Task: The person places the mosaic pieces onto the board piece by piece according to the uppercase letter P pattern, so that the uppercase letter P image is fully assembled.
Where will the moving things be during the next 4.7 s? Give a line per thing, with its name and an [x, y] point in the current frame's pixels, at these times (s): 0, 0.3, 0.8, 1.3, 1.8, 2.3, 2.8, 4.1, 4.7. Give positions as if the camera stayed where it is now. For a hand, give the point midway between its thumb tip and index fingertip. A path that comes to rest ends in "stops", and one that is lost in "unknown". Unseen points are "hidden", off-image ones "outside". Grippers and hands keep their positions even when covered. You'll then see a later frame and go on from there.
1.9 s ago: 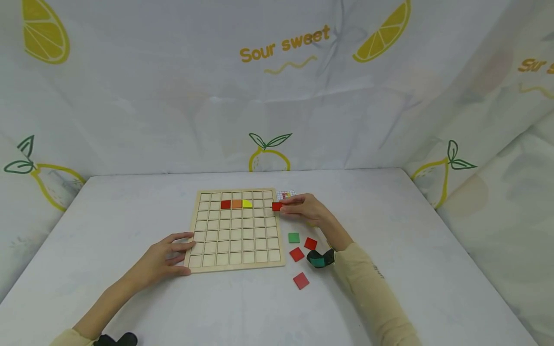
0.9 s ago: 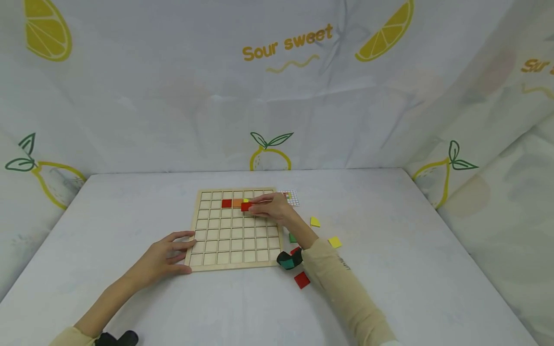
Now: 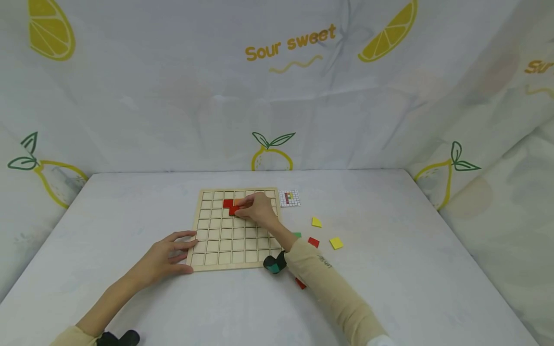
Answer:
right hand: [242, 210] [240, 211] [237, 212] [237, 212] [243, 209] [269, 205] [307, 215] [320, 241] [319, 235]

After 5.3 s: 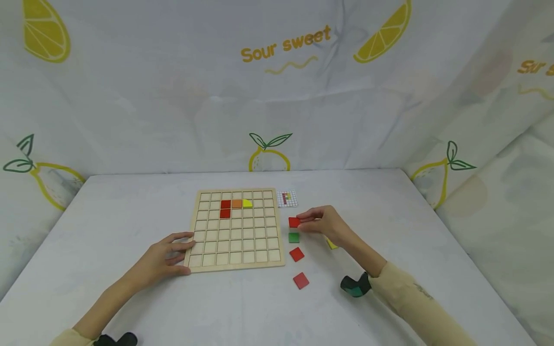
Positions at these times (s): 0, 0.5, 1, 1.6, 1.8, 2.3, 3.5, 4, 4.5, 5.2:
red square tile: [293, 222] [278, 219] [261, 221] [244, 221] [240, 221] [230, 221] [226, 222] stops
right hand: [304, 223] [288, 219] [271, 221] [254, 221] [249, 221] [240, 222] [236, 222] [235, 222] [237, 221] [285, 231]

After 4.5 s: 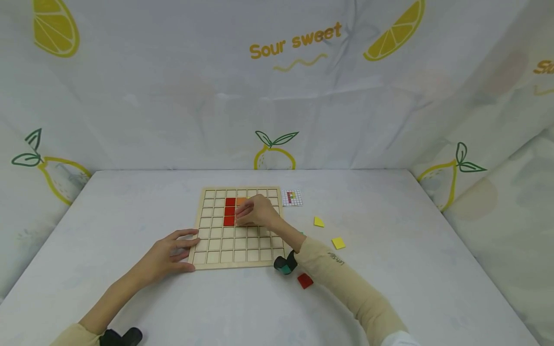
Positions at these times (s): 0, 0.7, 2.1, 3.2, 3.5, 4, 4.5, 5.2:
red square tile: [305, 281] [305, 281] [305, 281] [313, 276] [318, 269] [306, 263] [294, 254] [277, 244]
right hand: [242, 219] [290, 231] [314, 282] [322, 276] [326, 270] [315, 265] [302, 255] [285, 245]

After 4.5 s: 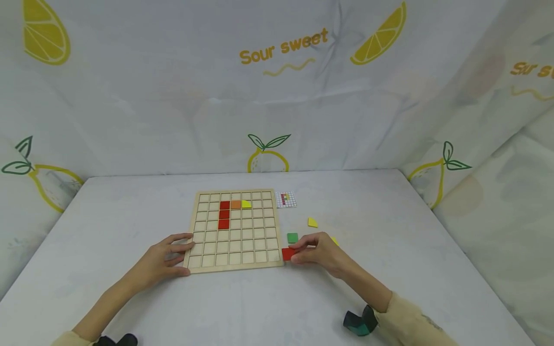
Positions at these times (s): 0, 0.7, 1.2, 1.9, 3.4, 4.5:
red square tile: [288, 254] [271, 245] [254, 243] [240, 233] [225, 234] [223, 234]
right hand: [296, 255] [279, 246] [262, 244] [247, 233] [234, 234] [248, 228]

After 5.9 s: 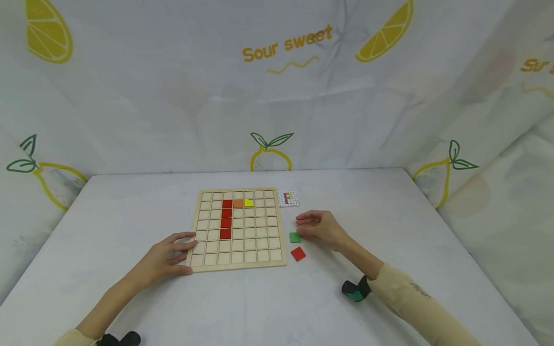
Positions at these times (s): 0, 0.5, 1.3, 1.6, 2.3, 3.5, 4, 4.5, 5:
red square tile: [298, 254] [298, 254] [298, 254] [297, 254] [301, 250] [302, 240] [288, 239] [270, 236] [253, 240]
right hand: [304, 226] [307, 228] [310, 252] [309, 255] [311, 254] [312, 241] [298, 239] [279, 238] [263, 242]

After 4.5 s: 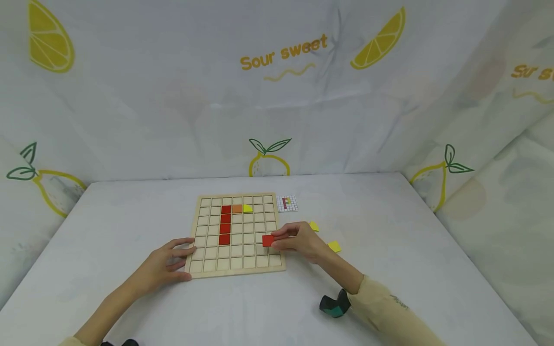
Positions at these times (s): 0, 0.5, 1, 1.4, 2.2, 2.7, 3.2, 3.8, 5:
red square tile: [268, 240] [251, 245] [242, 245] [233, 248] [226, 251] stops
right hand: [278, 242] [261, 246] [252, 246] [243, 249] [234, 252] [235, 252] [239, 249] [286, 235] [340, 231]

